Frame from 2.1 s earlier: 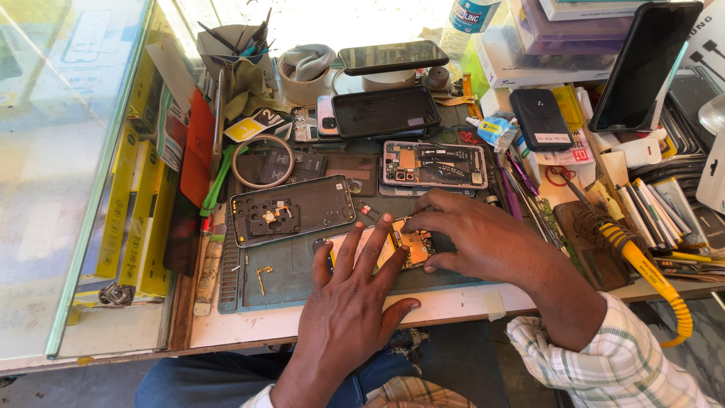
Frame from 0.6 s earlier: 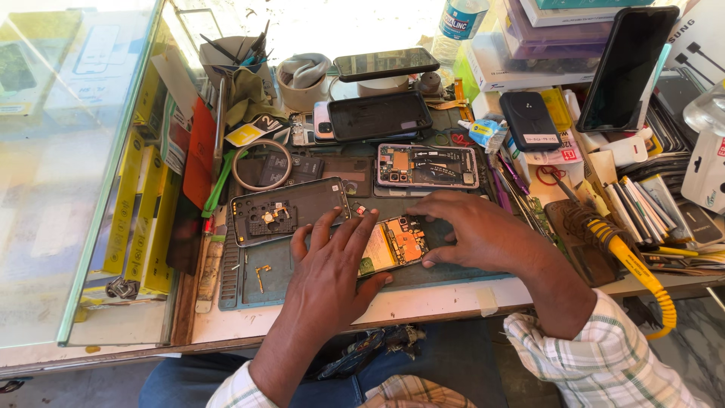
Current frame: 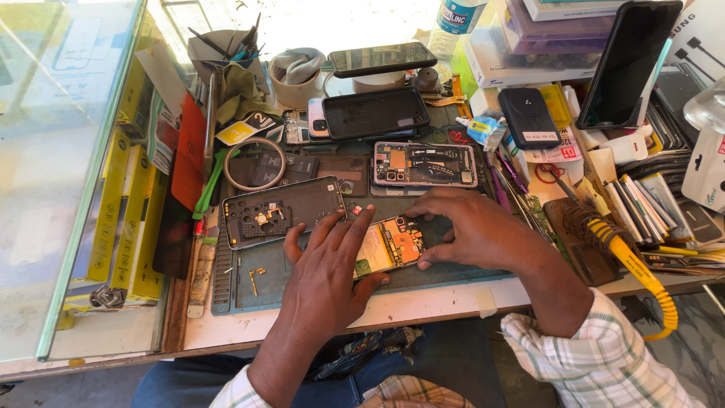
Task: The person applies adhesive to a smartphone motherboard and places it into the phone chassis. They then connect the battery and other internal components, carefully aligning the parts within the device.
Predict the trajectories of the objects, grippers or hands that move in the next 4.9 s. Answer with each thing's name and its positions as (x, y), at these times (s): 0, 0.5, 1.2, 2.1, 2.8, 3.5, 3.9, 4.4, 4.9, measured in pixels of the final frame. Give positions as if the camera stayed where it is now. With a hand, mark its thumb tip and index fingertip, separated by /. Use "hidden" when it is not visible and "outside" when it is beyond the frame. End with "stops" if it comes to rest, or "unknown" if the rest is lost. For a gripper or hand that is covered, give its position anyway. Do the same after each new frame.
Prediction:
opened smartphone with exposed battery and motherboard: (373, 248) (370, 250) (373, 250) (384, 241) (403, 385) (397, 396) stops
left hand: (383, 278)/(363, 205) (382, 277)/(361, 208) (387, 281)/(355, 203) (407, 286)/(359, 188) (362, 326)/(392, 335) (366, 339)/(383, 358) (360, 343)/(386, 361) (360, 341)/(373, 362) (374, 359)/(388, 351)
right hand: (423, 269)/(407, 213) (419, 267)/(411, 216) (415, 265)/(423, 218) (430, 235)/(425, 199) (421, 331)/(395, 310) (418, 327)/(397, 324) (416, 340)/(397, 334) (413, 344)/(397, 337) (402, 344)/(391, 329)

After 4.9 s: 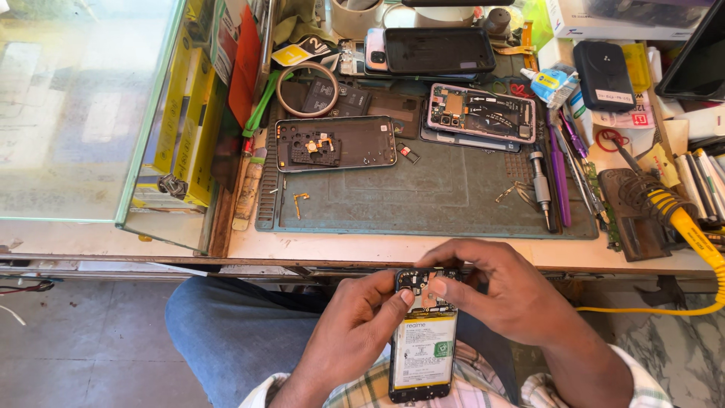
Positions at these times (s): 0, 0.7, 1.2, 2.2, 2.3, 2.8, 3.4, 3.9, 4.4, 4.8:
left hand: (410, 295)/(422, 291) (421, 303)/(418, 309) (423, 292)/(420, 296) (405, 270)/(416, 278) (403, 269)/(417, 275) (398, 277)/(412, 283) (405, 283)/(415, 288) (413, 292)/(421, 296) (416, 298)/(419, 304) (421, 300)/(425, 304)
right hand: (438, 286)/(426, 272) (423, 284)/(426, 284) (422, 273)/(428, 279) outside/(417, 392) outside/(415, 397) (512, 223)/(524, 229) (475, 277)/(463, 251) (457, 284)/(445, 273) (444, 275)/(439, 271) (452, 275)/(444, 273)

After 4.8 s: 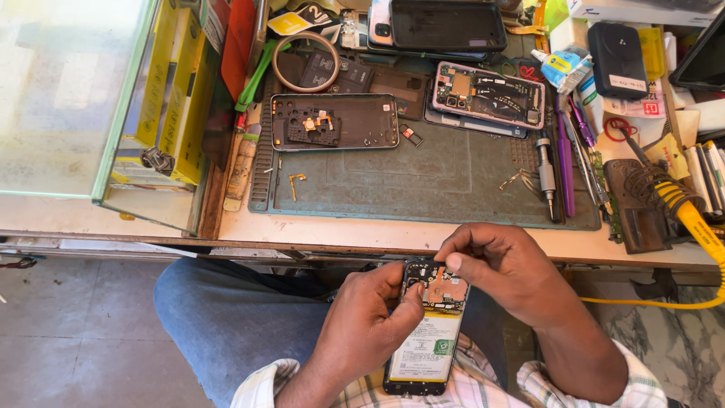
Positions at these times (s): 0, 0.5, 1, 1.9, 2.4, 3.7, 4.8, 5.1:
left hand: (420, 290)/(423, 293) (420, 285)/(423, 291) (425, 293)/(421, 294) (429, 292)/(426, 292) (427, 287)/(425, 286) (419, 297)/(425, 279) (408, 284)/(434, 280) (405, 283)/(430, 276)
right hand: (452, 264)/(444, 262) (446, 260)/(440, 256) (446, 265)/(435, 255) (459, 285)/(433, 257) (454, 286)/(431, 251) (447, 285)/(423, 252) (457, 276)/(435, 246) (457, 277)/(435, 247)

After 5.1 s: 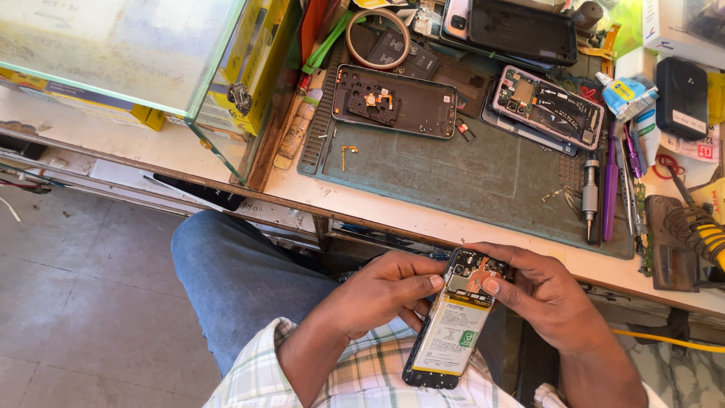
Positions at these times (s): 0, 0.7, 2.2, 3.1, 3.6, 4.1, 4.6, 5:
left hand: (439, 279)/(461, 278) (439, 283)/(456, 279) (436, 283)/(433, 268) (428, 292)/(435, 279) (427, 288)/(430, 284) (423, 307)/(425, 301) (423, 308)/(432, 294) (425, 308)/(436, 298)

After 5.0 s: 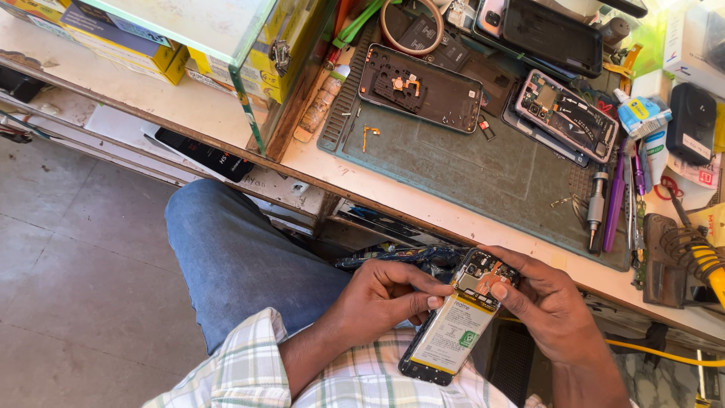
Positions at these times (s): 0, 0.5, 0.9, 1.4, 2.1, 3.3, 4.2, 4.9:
opened smartphone with exposed battery and motherboard: (458, 318) (460, 318) (458, 317) (455, 316) (461, 317) (473, 332) stops
left hand: (435, 300)/(446, 292) (436, 302)/(452, 280) (433, 291)/(452, 279) (440, 286)/(455, 277) (453, 284)/(453, 275) (479, 301)/(475, 300) (470, 308)/(466, 303) (471, 301)/(469, 303)
right hand: (497, 289)/(485, 253) (499, 291)/(487, 253) (495, 290)/(485, 252) (496, 284)/(484, 250) (504, 284)/(494, 250) (513, 297)/(505, 264) stops

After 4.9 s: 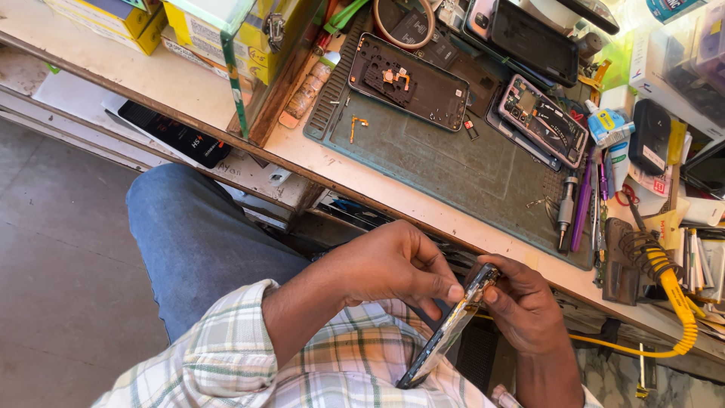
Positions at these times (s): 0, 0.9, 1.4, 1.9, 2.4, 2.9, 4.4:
left hand: (457, 294)/(453, 296) (452, 282)/(454, 285) (445, 300)/(452, 284) (442, 302)/(451, 289) (430, 300)/(448, 287) (431, 296)/(443, 279) (421, 302)/(438, 283)
right hand: (491, 294)/(483, 262) (489, 289)/(480, 254) (488, 288)/(478, 253) (487, 292)/(477, 255) (485, 294)/(475, 257) (481, 293)/(470, 257) (478, 291)/(468, 253)

